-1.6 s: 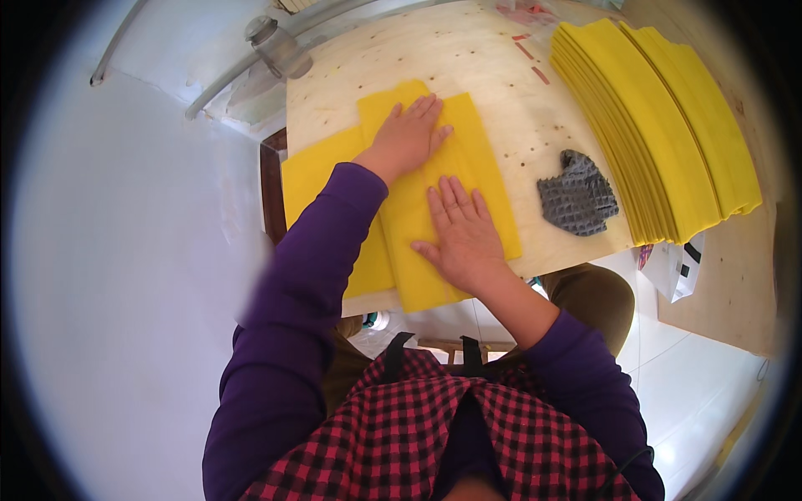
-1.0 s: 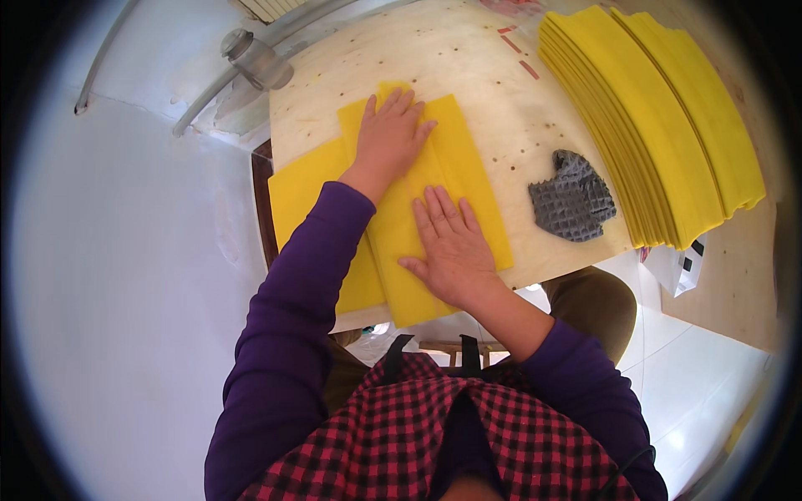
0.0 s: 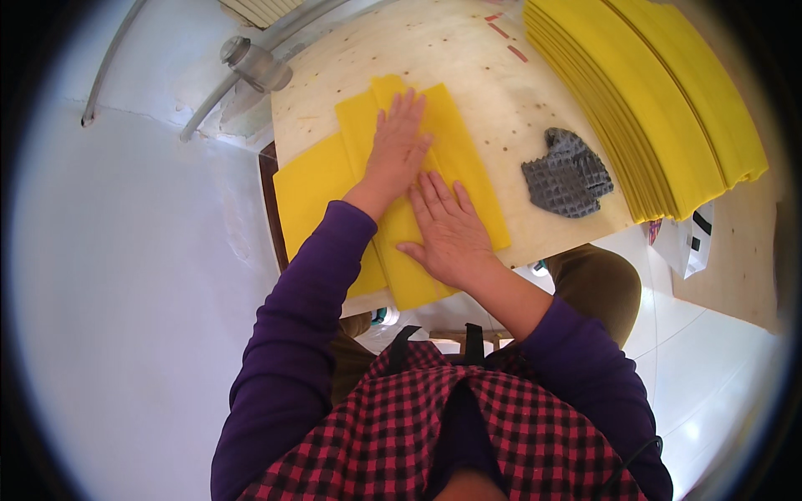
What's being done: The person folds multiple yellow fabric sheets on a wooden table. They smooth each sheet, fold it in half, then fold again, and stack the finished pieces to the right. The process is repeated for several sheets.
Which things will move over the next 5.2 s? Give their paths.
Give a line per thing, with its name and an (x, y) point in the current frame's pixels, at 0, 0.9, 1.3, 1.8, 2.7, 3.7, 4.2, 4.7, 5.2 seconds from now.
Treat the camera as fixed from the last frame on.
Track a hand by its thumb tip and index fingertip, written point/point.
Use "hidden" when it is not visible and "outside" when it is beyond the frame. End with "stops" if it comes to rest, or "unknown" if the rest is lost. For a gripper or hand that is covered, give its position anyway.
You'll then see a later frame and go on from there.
folded yellow fabric bundle: (403, 198) (399, 205) (416, 201) (413, 196) (428, 245) (428, 248) (430, 249) (426, 236) (441, 249)
left hand: (430, 137)/(420, 98) (453, 155)/(450, 120) (460, 159)/(455, 117) (453, 148)/(450, 113) (402, 322)/(395, 316) (462, 247)/(486, 230) (462, 238)/(489, 202) (465, 238)/(491, 203) (411, 220)/(390, 180)
right hand: (402, 242)/(417, 184) (403, 257)/(418, 195) (449, 330)/(452, 280) (472, 263)/(476, 270) (477, 329)/(473, 325) (470, 309)/(466, 310) (460, 270)/(456, 273) (466, 297)/(459, 294) (478, 278)/(468, 270)

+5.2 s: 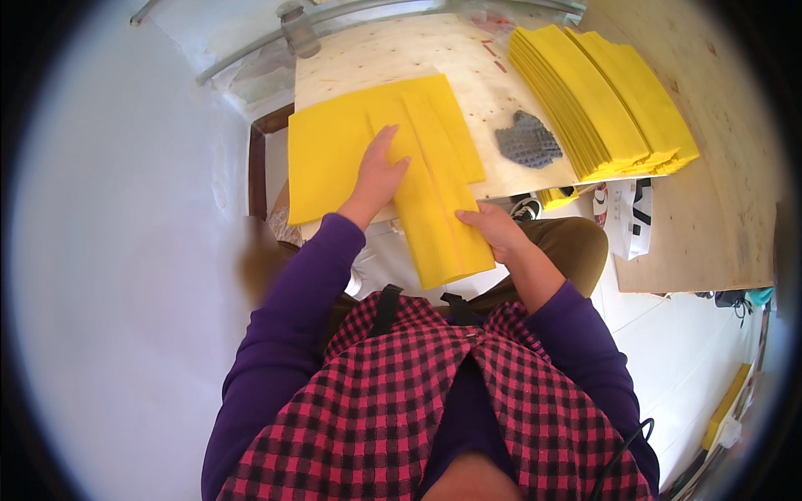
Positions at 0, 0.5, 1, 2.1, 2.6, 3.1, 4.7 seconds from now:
folded yellow fabric bundle: (429, 185) (437, 207) (424, 104) (412, 62) (407, 63) (431, 131) (538, 123)
left hand: (408, 158)/(398, 126) (400, 168)/(419, 167) (408, 118)/(412, 93) (393, 81)/(399, 68) (391, 83)/(400, 66) (384, 96)/(401, 79) (499, 83)/(513, 82)
right hand: (457, 212)/(447, 210) (466, 222)/(454, 219) (479, 194)/(471, 186) (428, 103)/(423, 93) (444, 110)/(435, 103) (462, 141)/(452, 132) (590, 214)/(581, 204)

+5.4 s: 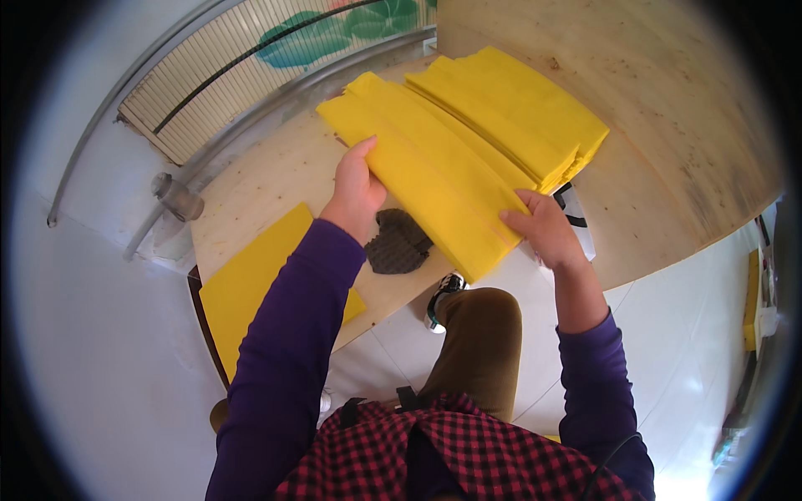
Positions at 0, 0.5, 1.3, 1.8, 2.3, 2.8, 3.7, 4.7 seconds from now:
folded yellow fabric bundle: (432, 169) (438, 158) (449, 159) (448, 158) (443, 142) stops
stack of flat yellow fabric sheets: (263, 282) (263, 282) (263, 282) (263, 282) (263, 282) (263, 282) (263, 282) (305, 273)
left hand: (372, 136)/(381, 129) (384, 128)/(375, 113) (396, 128)/(378, 107) (391, 138)/(375, 111) (363, 165)/(349, 131) (231, 331)/(212, 307) (215, 346)/(213, 336) (227, 334)/(227, 331)
right hand: (503, 215)/(494, 206) (501, 178)/(495, 172) (509, 173)/(510, 167) (528, 180)/(531, 169) (527, 188)/(527, 179) (426, 264)/(424, 247) (395, 265)/(394, 252) (337, 281)/(338, 274)

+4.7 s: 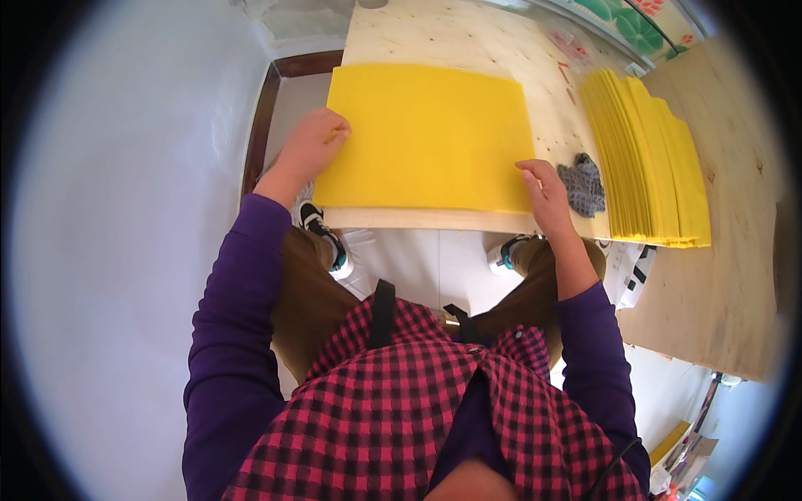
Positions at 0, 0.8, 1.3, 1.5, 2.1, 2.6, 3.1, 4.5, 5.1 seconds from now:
left hand: (343, 132)/(342, 129) (360, 127)/(364, 119) (357, 127)/(358, 120) (347, 116)/(349, 109) (340, 137)/(346, 128) (342, 137)/(347, 130) (346, 139)/(349, 133) (331, 163)/(341, 145) (337, 161)/(350, 144)
right hand: (525, 172)/(522, 167) (510, 153)/(514, 142) (511, 149)/(516, 141) (512, 127)/(517, 121) (519, 147)/(519, 140) (511, 156)/(512, 148) (506, 162)/(508, 151) (495, 157)/(499, 148) (554, 183)/(555, 171)

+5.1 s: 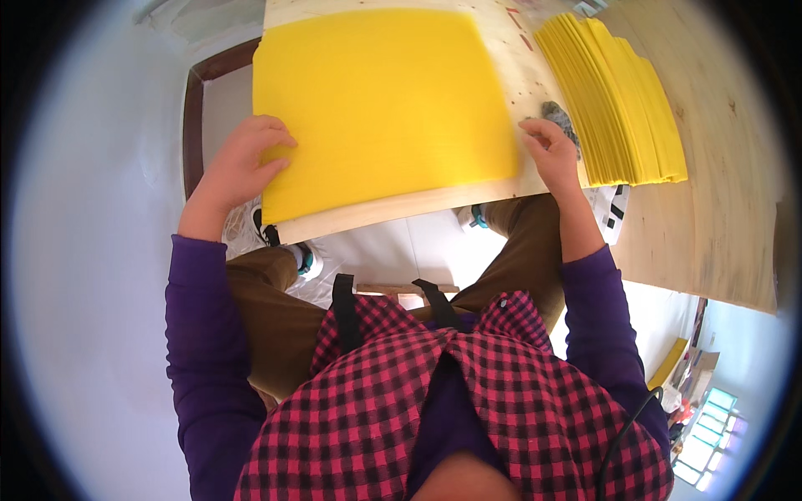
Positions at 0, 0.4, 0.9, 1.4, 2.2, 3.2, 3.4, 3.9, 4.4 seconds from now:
left hand: (276, 164)/(286, 142) (275, 161)/(281, 144) (277, 157)/(282, 144) (278, 150)/(280, 142) (274, 160)/(276, 151) (260, 112)/(259, 96) (263, 113)/(261, 97) (237, 109)/(230, 89) (383, 103)/(388, 73)
right hand: (523, 137)/(522, 124) (504, 134)/(504, 125) (504, 129)/(505, 122) (504, 127)/(505, 121) (518, 123)/(512, 114) (541, 115)/(512, 101) (539, 117)/(510, 103) (551, 114)/(526, 103) (534, 109)/(525, 106)

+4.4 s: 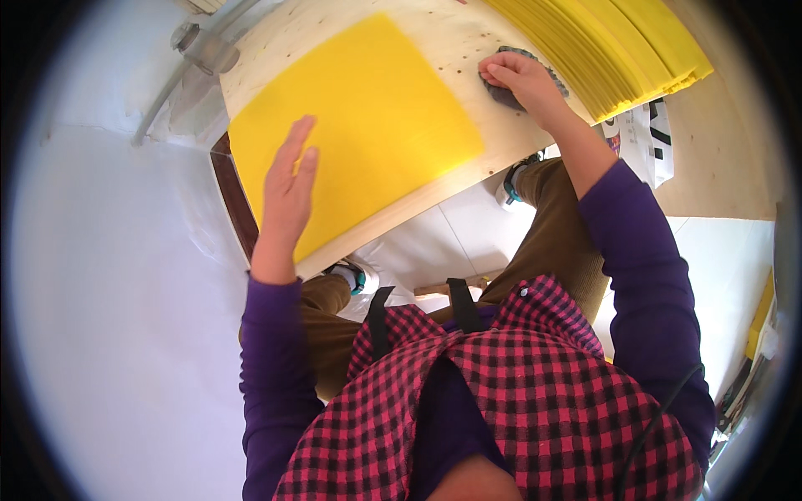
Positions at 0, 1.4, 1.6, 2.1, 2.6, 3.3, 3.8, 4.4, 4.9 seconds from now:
left hand: (313, 152)/(311, 122) (429, 145)/(418, 111) unknown
right hand: (487, 66)/(481, 67) (467, 133)/(464, 105) (467, 130)/(464, 105) (472, 128)/(465, 106) (470, 125)/(463, 103) (439, 102)/(441, 95) (426, 83)/(427, 78) (488, 49)/(494, 52) (459, 124)/(455, 115)

